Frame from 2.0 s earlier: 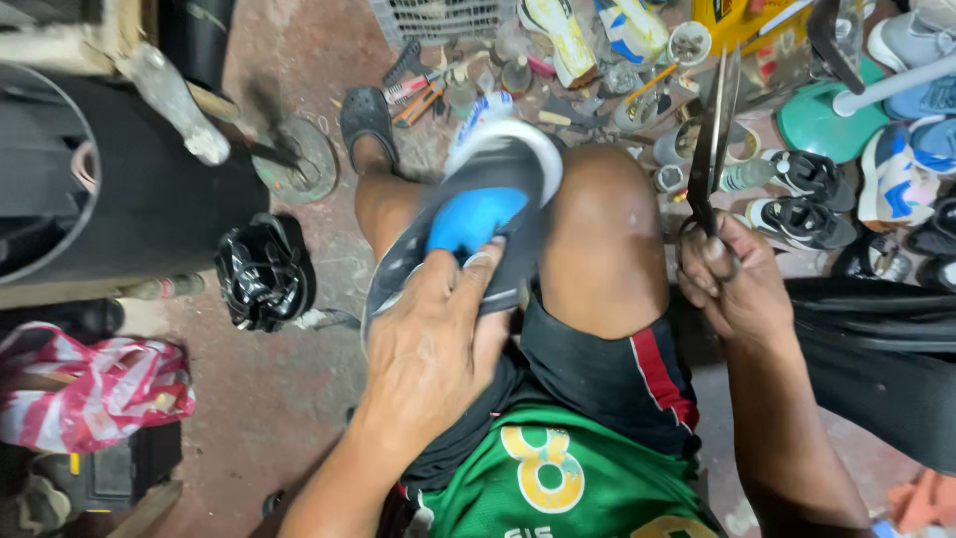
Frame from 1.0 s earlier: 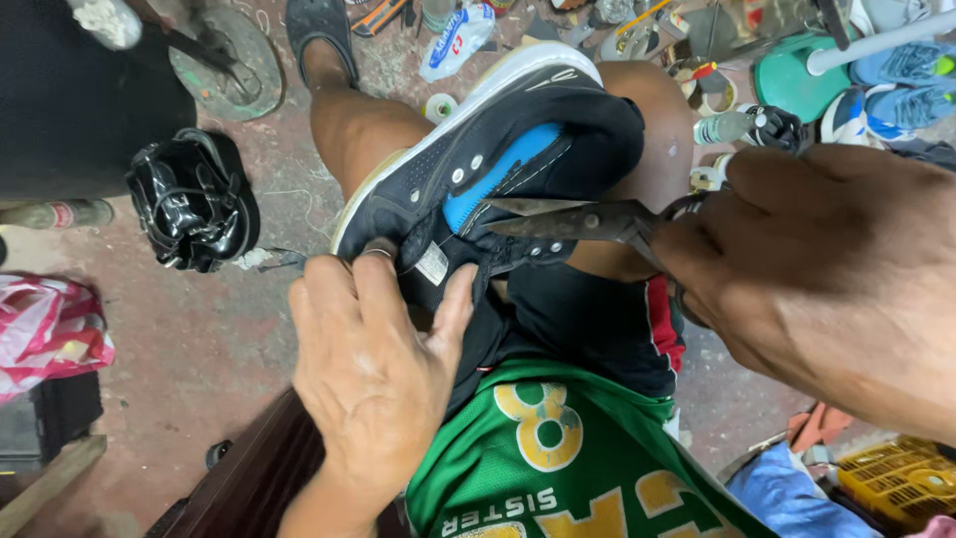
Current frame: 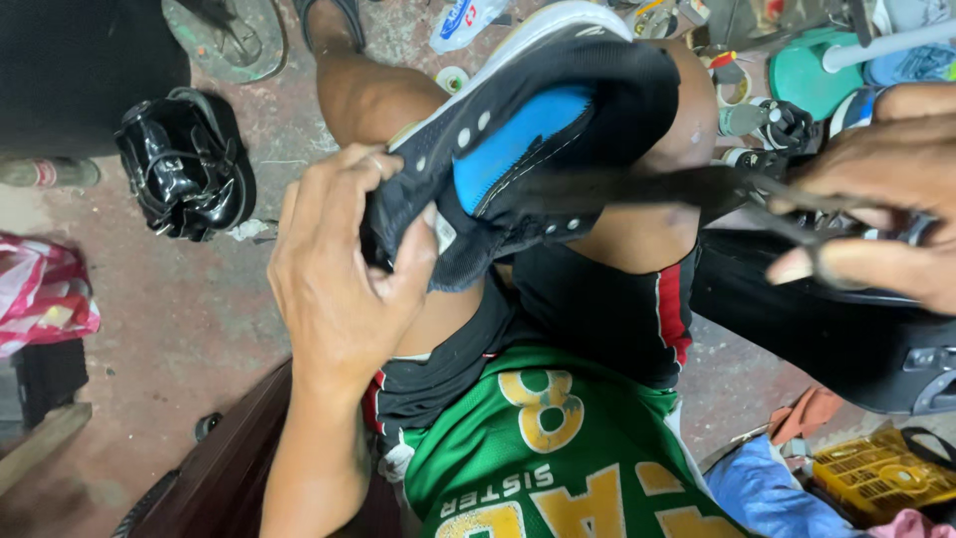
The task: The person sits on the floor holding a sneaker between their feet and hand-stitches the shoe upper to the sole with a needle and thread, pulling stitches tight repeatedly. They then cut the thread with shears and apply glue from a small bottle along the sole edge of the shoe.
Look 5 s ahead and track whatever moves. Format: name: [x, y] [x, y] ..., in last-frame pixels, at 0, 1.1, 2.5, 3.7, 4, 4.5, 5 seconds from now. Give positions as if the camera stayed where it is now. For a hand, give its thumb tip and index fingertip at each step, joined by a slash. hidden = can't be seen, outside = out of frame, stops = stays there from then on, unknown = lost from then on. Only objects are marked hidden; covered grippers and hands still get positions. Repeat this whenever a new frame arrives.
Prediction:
dark navy sneaker with white sole: [511, 152] [475, 105] [459, 105] [465, 131] [469, 126] [464, 114] [459, 107]
large metal shears: [702, 190] outside outside outside outside [624, 9] [624, 3]
left hand: [424, 211]/[386, 168] [244, 27]/[243, 14] [472, 258]/[455, 229] [484, 222]/[503, 232] [450, 260]/[462, 273] [486, 216]/[494, 172] [460, 225]/[442, 228]
right hand: [777, 280]/[763, 203] [603, 16]/outside [604, 9]/outside [587, 48]/outside [590, 44]/outside [603, 31]/outside [587, 26]/outside

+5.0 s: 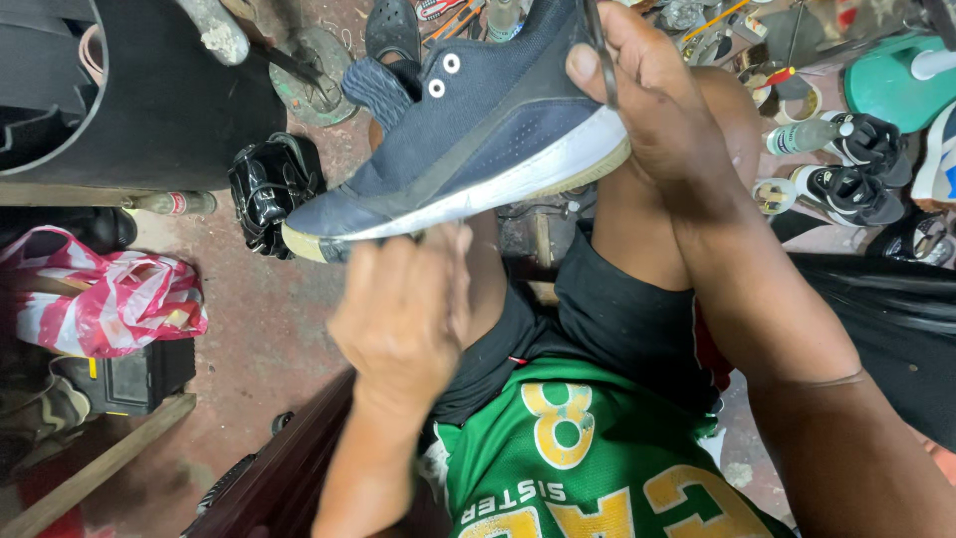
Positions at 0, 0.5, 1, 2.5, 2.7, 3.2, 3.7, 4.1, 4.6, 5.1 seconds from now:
dark navy sneaker with white sole: [466, 138] [478, 91] [492, 78] [425, 134] [361, 159] [312, 106] outside outside outside outside
large metal shears: [600, 45] [684, 105] [595, 197] [681, 172] [679, 176] [688, 161] hidden hidden hidden hidden
length of white thread: hidden [472, 209] [475, 209] [412, 218] stops
left hand: [462, 233]/[446, 236] [444, 162]/[430, 160] [452, 154]/[442, 146] [368, 169]/[337, 58] [318, 193]/[313, 140] [349, 112]/[332, 93] outside outside outside outside
right hand: [565, 66]/[552, 4] [655, 189]/[700, 168] [630, 260]/[658, 220] [666, 204]/[682, 226] [654, 206]/[663, 226] [665, 174]/[698, 162] [634, 107]/[653, 93] [631, 68]/[659, 67] [634, 74]/[644, 65] [625, 79]/[631, 75]

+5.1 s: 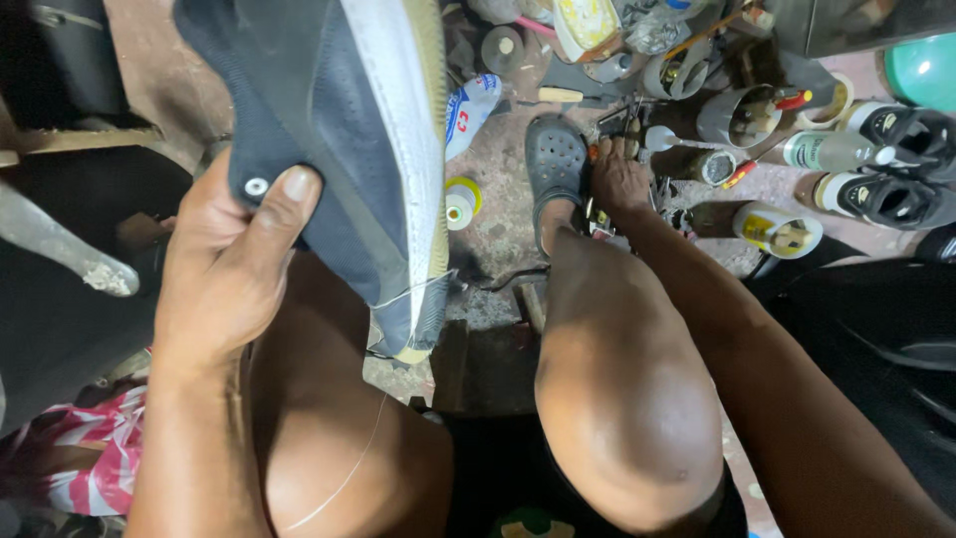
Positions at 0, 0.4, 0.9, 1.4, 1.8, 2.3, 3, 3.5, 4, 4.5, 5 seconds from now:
dark navy sneaker with white sole: [347, 149] [346, 122] [357, 280] [266, 248] [371, 240] [351, 238] [330, 228] [216, 217] [337, 252] [365, 235] [382, 232]
orange lighter: [595, 152] [623, 162] [782, 120] [548, 175] [604, 175] [586, 175] [618, 173] [674, 142] [649, 195] [589, 208] hidden
left hand: [303, 175]/[322, 155] [327, 181]/[323, 138] [322, 336]/[307, 234] [315, 324]/[275, 255] [428, 335]/[406, 310] [315, 321]/[318, 236] [283, 309]/[290, 227] [231, 296]/[209, 222] [301, 329]/[301, 247] [336, 322]/[336, 245] [414, 325]/[400, 288]
right hand: [592, 146]/[599, 134] [604, 155]/[625, 133] [821, 292]/[763, 218] [555, 303]/[494, 278] [580, 300]/[552, 237] [616, 270]/[582, 251] [620, 284]/[616, 181] [696, 239]/[648, 189] [619, 289]/[602, 260] [619, 312]/[588, 282] [601, 258]/[567, 281]

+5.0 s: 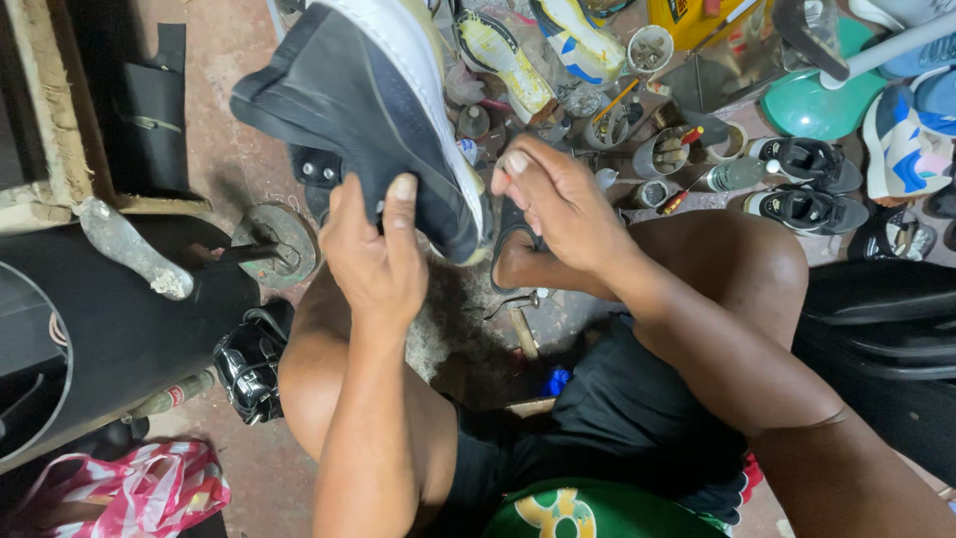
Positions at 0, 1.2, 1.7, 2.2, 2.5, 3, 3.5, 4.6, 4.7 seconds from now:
dark navy sneaker with white sole: [381, 120] [379, 25] outside [372, 0] outside outside [385, 14] hidden hidden
orange lighter: hidden [451, 2] [426, 2] outside outside outside outside hidden hidden
left hand: [399, 179]/[392, 165] outside outside outside outside outside outside/[341, 4] [406, 181]/[395, 183] [407, 179]/[396, 179]
right hand: [515, 162]/[502, 192] outside/[425, 5] outside/[416, 12] outside/[424, 19] outside outside outside unknown

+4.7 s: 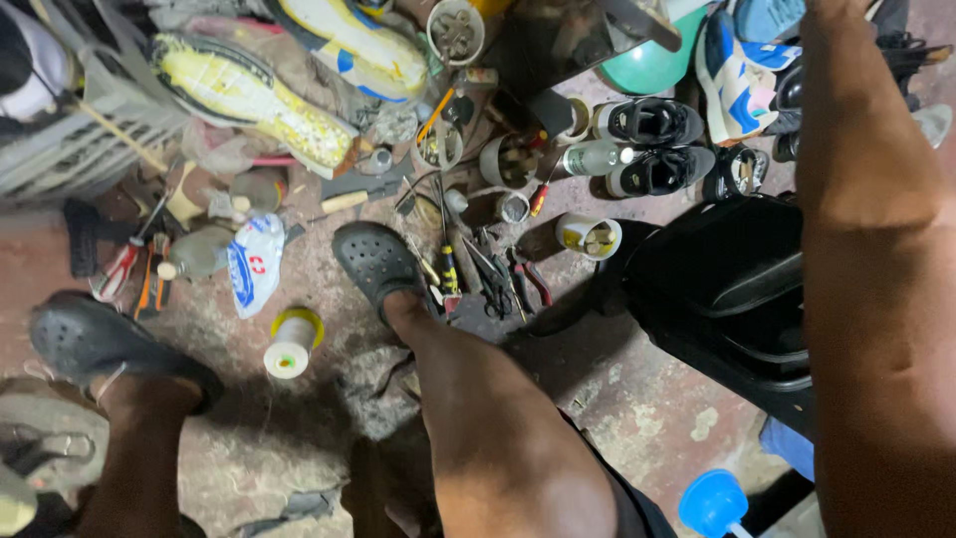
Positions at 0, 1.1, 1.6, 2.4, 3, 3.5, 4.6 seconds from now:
orange lighter: hidden outside outside [77, 537] [83, 517] outside outside
right hand: outside outside outside outside/[86, 531] [72, 532]/[91, 487] outside outside

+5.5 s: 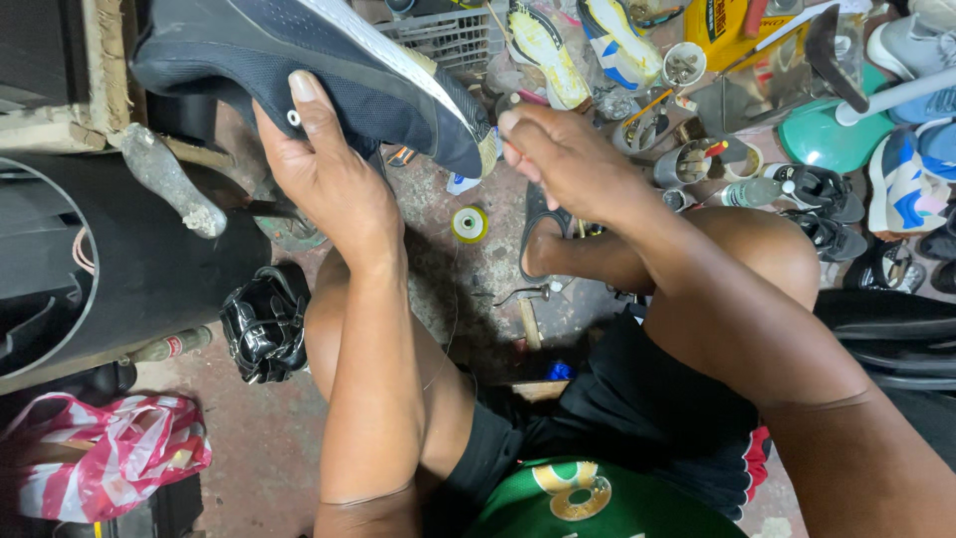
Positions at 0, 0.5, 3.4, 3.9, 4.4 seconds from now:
dark navy sneaker with white sole: [329, 72] [310, 77] hidden hidden outside
orange lighter: [515, 108] [498, 155] outside outside outside
right hand: [504, 123]/[508, 156] [501, 131]/[496, 166] outside outside outside

